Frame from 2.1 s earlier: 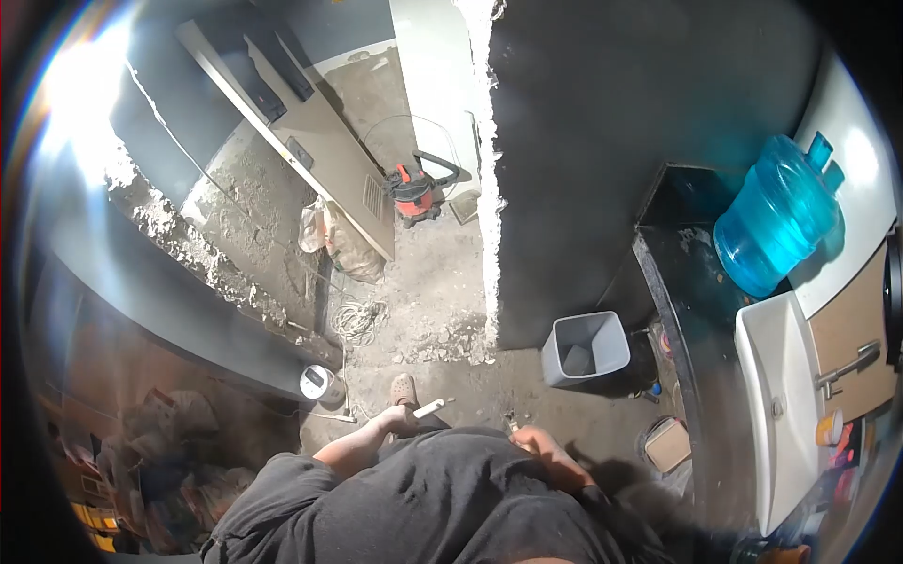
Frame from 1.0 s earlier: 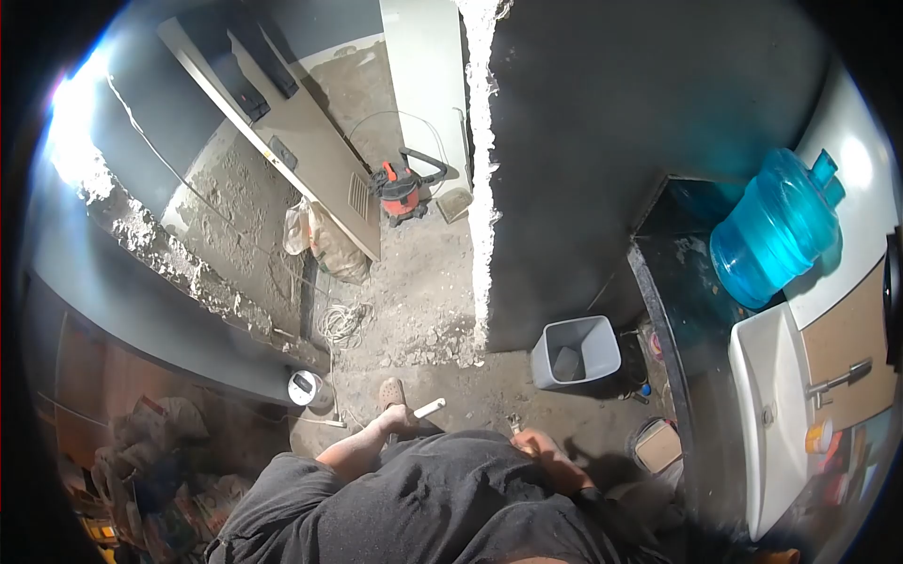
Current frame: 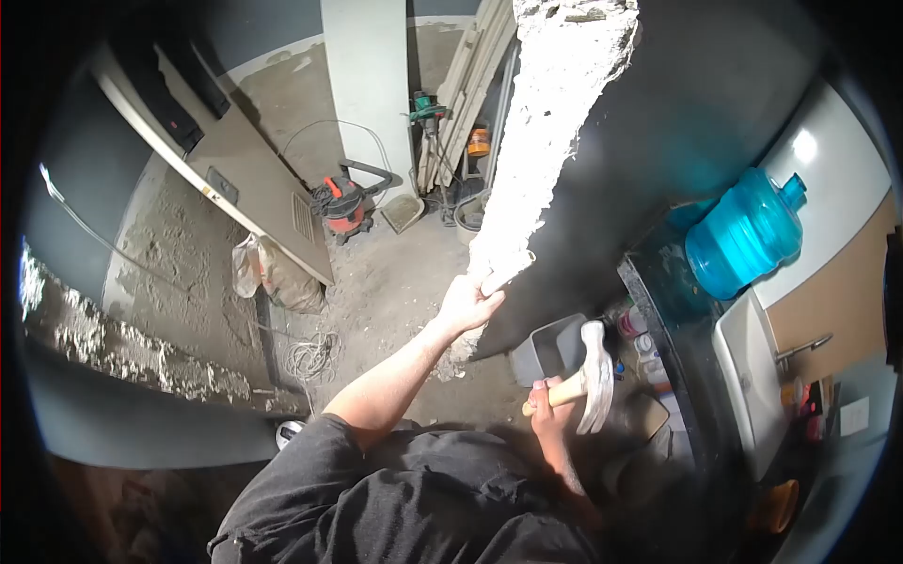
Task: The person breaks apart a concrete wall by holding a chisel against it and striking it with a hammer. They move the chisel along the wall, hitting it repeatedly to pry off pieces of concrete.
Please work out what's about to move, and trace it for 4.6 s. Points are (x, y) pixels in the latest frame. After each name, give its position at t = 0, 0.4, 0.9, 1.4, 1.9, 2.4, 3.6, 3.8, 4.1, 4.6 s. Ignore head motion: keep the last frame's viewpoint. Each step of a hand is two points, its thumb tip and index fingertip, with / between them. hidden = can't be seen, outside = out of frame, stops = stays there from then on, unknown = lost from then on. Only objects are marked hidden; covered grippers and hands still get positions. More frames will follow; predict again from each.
flat metal chisel: (504, 275) (505, 270) (503, 268) (504, 262) (504, 262) (500, 259) (491, 248) stops
claw hammer with wooden handle: (571, 388) (536, 389) (516, 380) (517, 366) (526, 324) (515, 334) (508, 313) (508, 362) (513, 354) (515, 342)
left hand: (495, 291)/(496, 286) (501, 285)/(503, 281) (501, 282)/(501, 275) (498, 272)/(492, 275) (489, 273)/(480, 272) (487, 265)/(469, 264) (477, 258)/(461, 255) (469, 251)/(458, 249) stops
right hand: (539, 383)/(541, 393) (516, 377)/(515, 377) (503, 376)/(503, 382) (504, 343)/(507, 344) (505, 327)/(504, 335) (496, 322)/(499, 312) (494, 317)/(492, 318) (497, 319)/(496, 323) (497, 322)/(500, 319) (490, 320)/(494, 315)

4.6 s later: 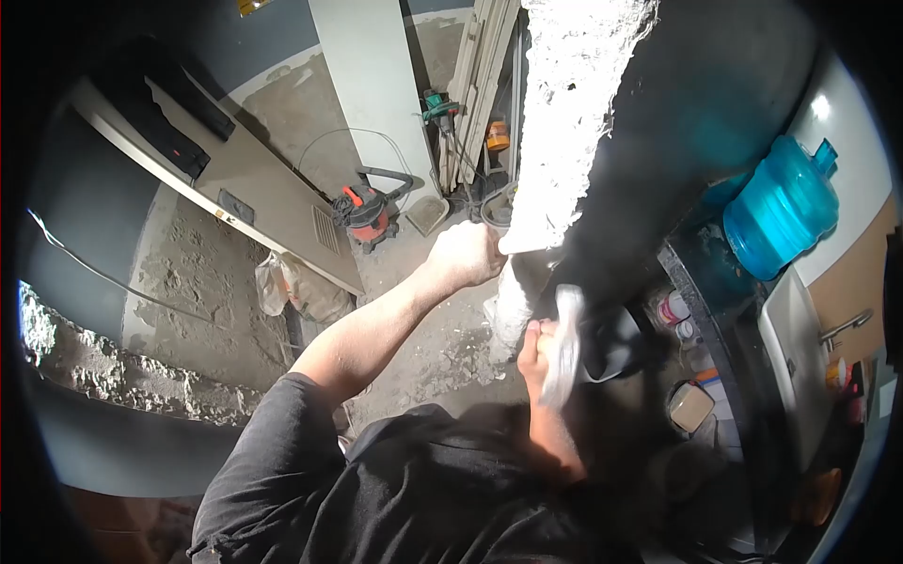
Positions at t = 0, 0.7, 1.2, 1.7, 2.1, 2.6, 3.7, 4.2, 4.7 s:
flat metal chisel: (523, 243) (523, 238) (516, 227) (452, 387) (486, 412) (426, 505) (431, 488) (433, 402) (557, 211)
claw hammer with wooden handle: (557, 350) (547, 306) (543, 296) (549, 403) (597, 343) (580, 302) (678, 287) (529, 379) (638, 327)
left hand: (499, 254)/(485, 255) (493, 247)/(483, 251) (485, 239)/(476, 240) (443, 404)/(439, 403) (491, 432)/(479, 438) (440, 516)/(434, 522) (446, 501)/(440, 506) (450, 419)/(449, 421) (553, 234)/(550, 261)
right hand: (529, 327)/(533, 321) (525, 321)/(522, 314) (523, 310)/(527, 313) (547, 404)/(559, 409) (603, 328)/(611, 331) (597, 320)/(602, 323) (696, 344)/(664, 332) (547, 394)/(556, 399) (650, 358)/(639, 366)

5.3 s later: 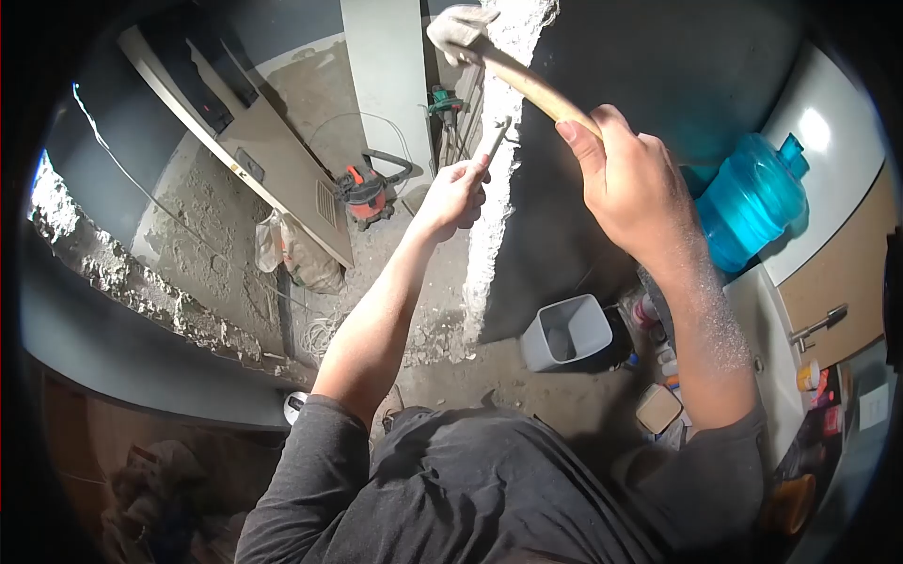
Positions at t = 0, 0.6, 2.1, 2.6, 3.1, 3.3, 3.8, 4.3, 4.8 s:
flat metal chisel: (492, 144) (494, 141) (449, 296) (469, 338) (488, 325) (494, 292) (498, 249) stops
claw hammer with wooden handle: (536, 92) (529, 114) (539, 430) (551, 415) (560, 416) (555, 412) (547, 333) (533, 335) (509, 358)
left hand: (484, 155)/(483, 185) (490, 154)/(483, 180) (457, 307)/(449, 319) (469, 355)/(459, 352) (487, 341)/(477, 333) (493, 309)/(482, 296) (493, 267)/(483, 263) stops
right hand: (571, 125)/(599, 151) (558, 147)/(583, 156) (537, 426)/(534, 431) (557, 411)/(550, 417) (567, 412)/(559, 417) (557, 406)/(553, 413) (541, 351)/(550, 358) (531, 349)/(537, 355) (512, 373)/(518, 378)

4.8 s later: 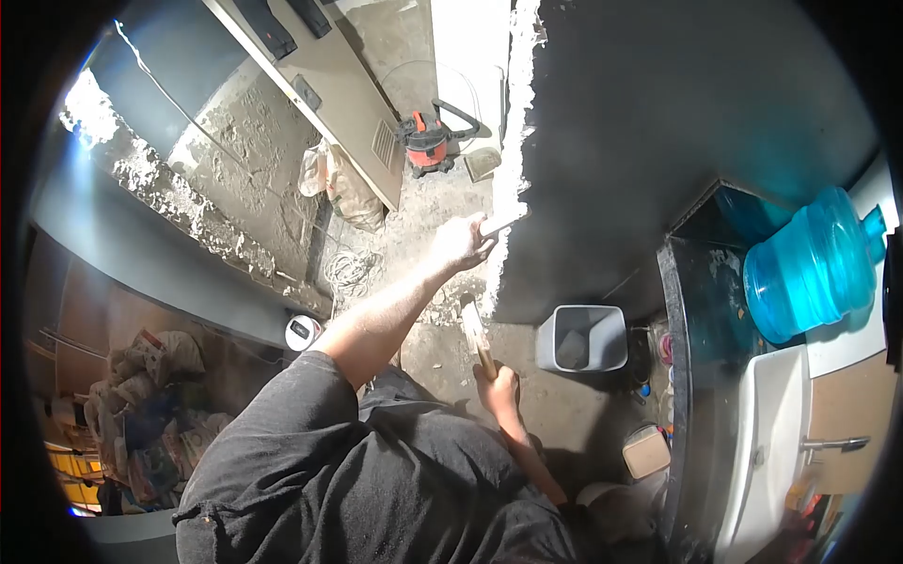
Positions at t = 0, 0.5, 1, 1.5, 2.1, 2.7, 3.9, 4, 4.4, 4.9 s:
claw hammer with wooden handle: (483, 348) (494, 338) (487, 330) (481, 272) (469, 324) (488, 303) (508, 273) (494, 301) (500, 315) (506, 267)
left hand: (492, 239)/(483, 230) (485, 230)/(480, 226) (481, 224)/(475, 221) (477, 215)/(470, 215) (477, 220)/(471, 221) (479, 220)/(474, 221) stops
right hand: (478, 366)/(485, 372) (481, 348)/(488, 361) (489, 287)/(493, 292) (482, 283)/(488, 289) (479, 286)/(484, 295) (486, 285)/(489, 290) (493, 280)/(499, 288) (486, 266)/(489, 269) (488, 280)/(490, 282) (494, 277)/(497, 279)

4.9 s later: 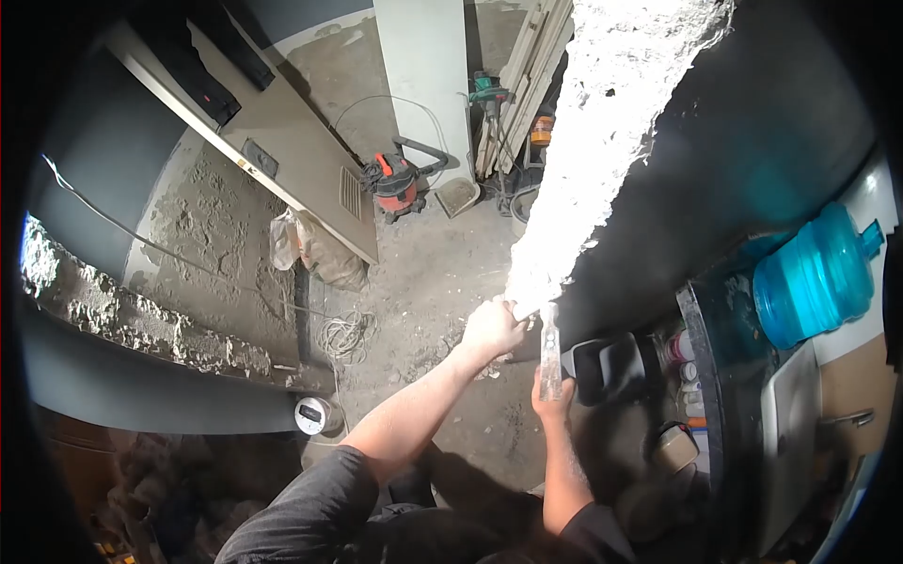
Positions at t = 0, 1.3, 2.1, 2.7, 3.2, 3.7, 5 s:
flat metal chisel: (533, 302) (529, 296) (535, 377) (545, 312) (529, 298) (523, 289) (530, 303)
claw hammer with wooden handle: (550, 362) (534, 364) (537, 467) (593, 428) (566, 409) (545, 406) (534, 428)
left hand: (520, 316)/(513, 317) (518, 312)/(506, 314) (531, 392)/(523, 396) (533, 336)/(523, 330) (515, 313)/(504, 312) (511, 299)/(500, 299) (520, 314)/(516, 314)
right hand: (540, 375)/(543, 377) (528, 369)/(531, 367) (532, 478)/(538, 481) (577, 438)/(578, 440) (550, 391)/(556, 397) (533, 403)/(533, 407) (549, 392)/(554, 403)

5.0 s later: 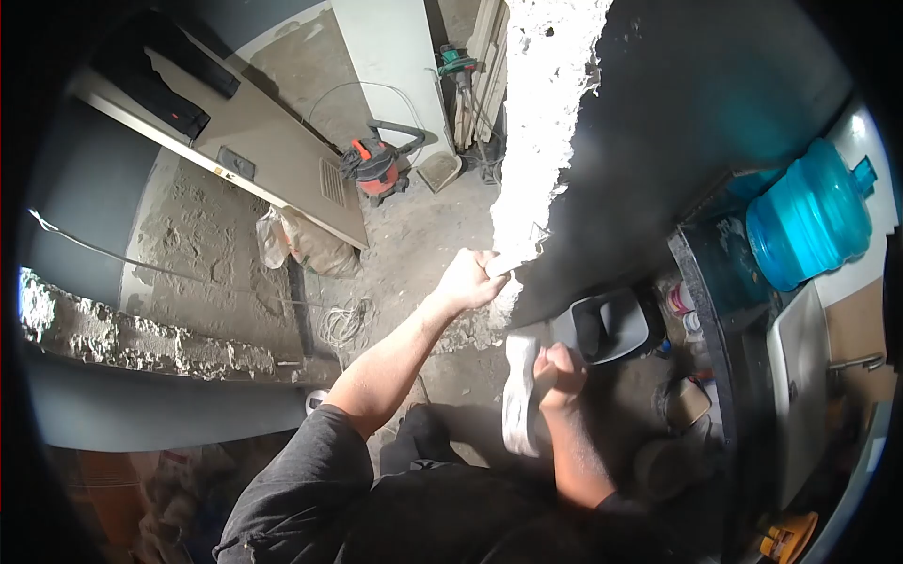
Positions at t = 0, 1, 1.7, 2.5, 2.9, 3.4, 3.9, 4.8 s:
flat metal chisel: (511, 261) (500, 240) (502, 240) (502, 257) (440, 350) (518, 287) (519, 280) (512, 276)
claw hammer with wooden handle: (529, 388) (478, 369) (538, 341) (532, 406) (533, 406) (584, 395) (557, 391) (555, 414)
left hand: (502, 273)/(498, 274) (486, 259)/(472, 263) (486, 258)/(475, 262) (492, 272)/(483, 273) (455, 353)/(454, 360) (506, 303)/(502, 292) (505, 296)/(490, 293) (501, 281)/(483, 285)
right hand: (540, 349)/(546, 360) (501, 352)/(507, 361) (522, 346)/(533, 345) (523, 361)/(527, 371) (528, 427)/(540, 432) (554, 393)/(561, 403) (548, 385)/(554, 391) (552, 362)/(556, 376)

